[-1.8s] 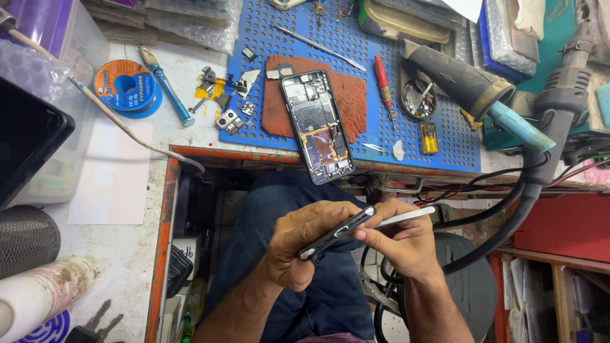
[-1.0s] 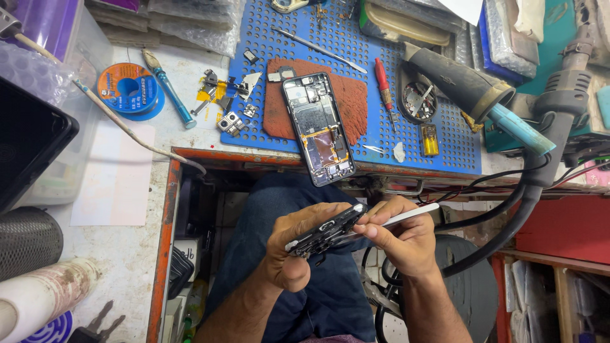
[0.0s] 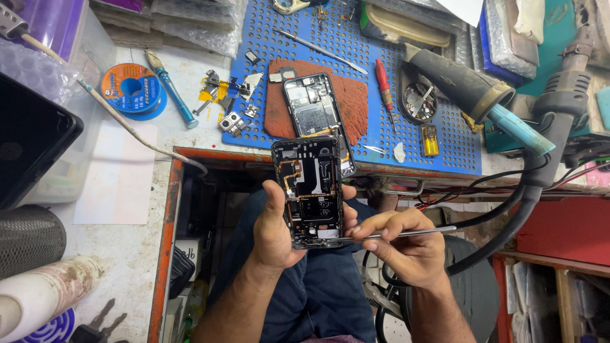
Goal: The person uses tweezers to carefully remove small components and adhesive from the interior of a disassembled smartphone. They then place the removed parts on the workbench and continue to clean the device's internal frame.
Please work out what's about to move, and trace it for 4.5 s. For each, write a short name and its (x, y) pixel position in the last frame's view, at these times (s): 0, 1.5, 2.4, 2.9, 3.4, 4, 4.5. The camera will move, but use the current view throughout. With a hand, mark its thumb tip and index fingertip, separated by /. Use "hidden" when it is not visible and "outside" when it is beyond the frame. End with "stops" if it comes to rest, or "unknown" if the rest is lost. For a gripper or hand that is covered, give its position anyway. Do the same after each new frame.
black phone frame with white strip: (309, 193) (311, 195) (312, 195) (313, 195) (310, 195) (325, 210) (329, 209)
left hand: (263, 183)/(342, 187) (268, 190)/(342, 188) (271, 190)/(343, 188) (271, 189)/(346, 190) (267, 190)/(342, 187) (291, 229)/(349, 206) (300, 231)/(342, 215)

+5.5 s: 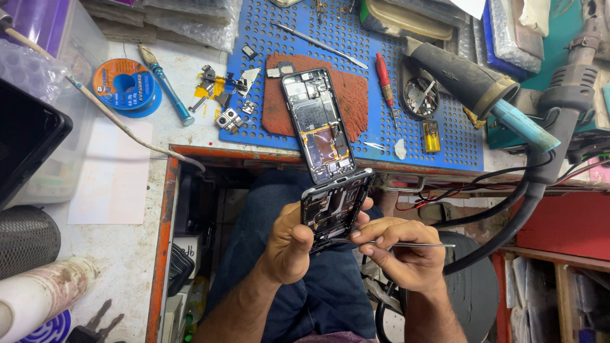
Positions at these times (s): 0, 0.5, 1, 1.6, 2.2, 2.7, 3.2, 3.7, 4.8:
black phone frame with white strip: (335, 210) (340, 226) (343, 226) (350, 236) (359, 238) (352, 222) (347, 217) (342, 217) (297, 194)
metal tweezers: (396, 245) (395, 238) (395, 235) (400, 233) (400, 242) (394, 222) (384, 222) (380, 219) (413, 231)
left hand: (302, 234)/(345, 215) (301, 266)/(349, 207) (306, 268)/(351, 209) (311, 278)/(357, 214) (319, 279)/(360, 214) (314, 263)/(353, 207) (311, 256)/(349, 203) (309, 252)/(347, 200) (247, 198)/(336, 182)
right hand: (368, 246)/(382, 243) (372, 244)/(388, 237) (373, 242)/(389, 232) (371, 242)/(386, 234) (363, 247)/(375, 237) (363, 234)/(371, 225) (362, 232)/(370, 224) (364, 229)/(373, 219) (397, 235)/(406, 218)

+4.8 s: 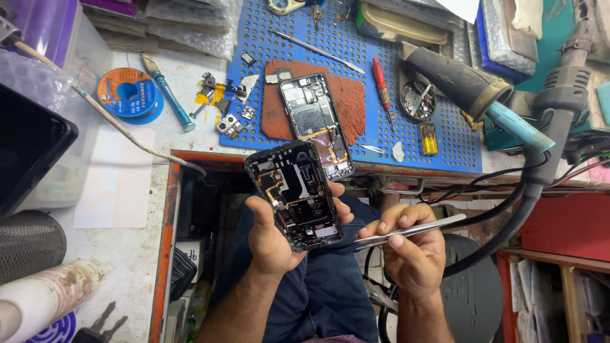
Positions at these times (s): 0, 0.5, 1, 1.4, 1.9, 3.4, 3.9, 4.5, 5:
black phone frame with white strip: (295, 196) (284, 193) (304, 255) (329, 262) (343, 266) (344, 269) (341, 268) stops
metal tweezers: (410, 232) (370, 271) (383, 232) (409, 209) (391, 187) (359, 210) (369, 205) (357, 218) (356, 211)
left hand: (246, 201)/(333, 184) (234, 202)/(318, 178) (301, 312)/(297, 212) (373, 288)/(292, 238) (381, 299)/(316, 245) (378, 298)/(321, 240) (377, 298)/(318, 240) (375, 295)/(318, 233) (375, 290)/(316, 227)
right hand: (394, 236)/(402, 219) (347, 256)/(337, 237) (343, 230)/(346, 214) (373, 206)/(369, 190) (358, 200)/(353, 192) (351, 219)/(349, 194) (359, 215)/(348, 186) (352, 226)/(350, 196) (349, 219)/(347, 186)

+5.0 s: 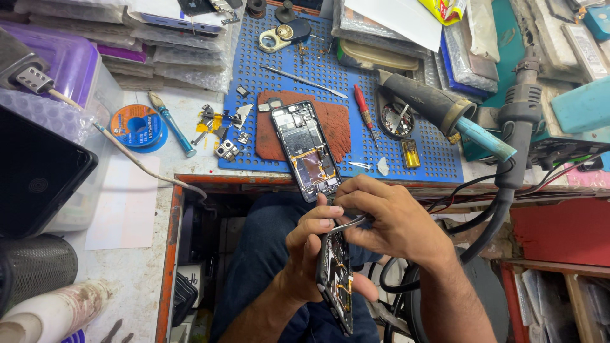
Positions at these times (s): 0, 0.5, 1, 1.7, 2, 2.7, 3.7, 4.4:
black phone frame with white strip: (335, 274) (310, 261) (306, 259) (297, 261) (311, 262) (328, 268) (324, 268) (332, 268)
metal tweezers: (349, 225) (374, 146) (348, 126) (410, 176) (406, 196) (371, 210) (365, 222) (366, 214)
left hand: (373, 299)/(311, 240) (358, 295)/(279, 226) (353, 291)/(273, 224) (351, 295)/(309, 221) (362, 278)/(283, 250) (375, 280)/(306, 265) (372, 285)/(301, 263) (363, 275)/(307, 258)
right hand: (343, 233)/(339, 203) (363, 157)/(361, 147) (341, 136)/(338, 124) (409, 190)/(397, 164) (430, 201)/(426, 187) (342, 215)/(342, 203) (339, 222)/(341, 210) (341, 217)/(340, 209)

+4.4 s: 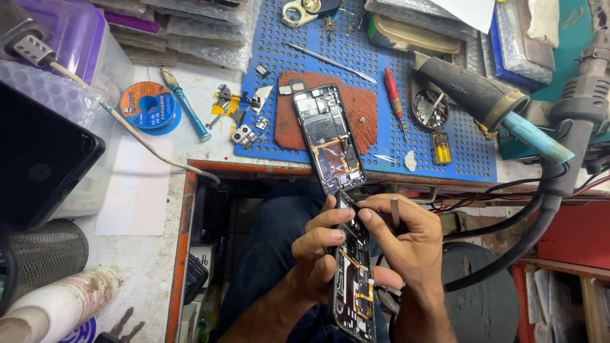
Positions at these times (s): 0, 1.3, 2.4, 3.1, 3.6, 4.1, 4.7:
black phone frame with white strip: (354, 269) (331, 248) (301, 235) (277, 236) (281, 236) (280, 233) (282, 226)
metal tweezers: (396, 214) (412, 225) (384, 115) stops
silver phone frame with copper patch: (329, 139) (329, 139) (329, 139) (329, 139) (316, 122) (321, 119) (326, 114)
left hand: (384, 276)/(330, 259) (371, 290)/(305, 229) (345, 251)/(331, 206) (236, 248)/(257, 205) (326, 241)/(309, 210) (324, 232)/(305, 204) (331, 230)/(309, 199)
right hand: (364, 213)/(364, 203) (388, 228)/(394, 205) (382, 160)/(383, 144) (383, 190)/(378, 174) (360, 161)/(370, 141) (332, 177)/(359, 152) (369, 171)/(368, 152)

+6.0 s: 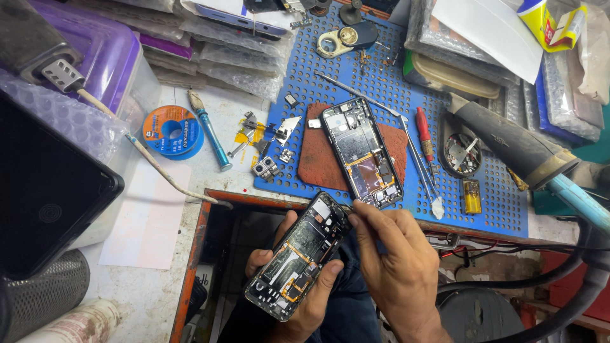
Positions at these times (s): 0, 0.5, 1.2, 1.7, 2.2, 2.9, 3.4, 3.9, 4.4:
left hand: (331, 269)/(279, 237) (334, 269)/(284, 232) (333, 268)/(283, 242) (337, 273)/(312, 230) (335, 268)/(291, 226) (335, 268)/(287, 232) (333, 266)/(283, 237) (333, 268)/(289, 229) (333, 268)/(294, 224)
right hand: (355, 221)/(360, 203) (347, 222)/(348, 207) (348, 229)/(346, 208) (350, 221)/(351, 206) (348, 217)/(347, 203) (349, 221)/(347, 206) (350, 224)/(346, 207) (348, 221)/(349, 206) (350, 213)/(348, 201)

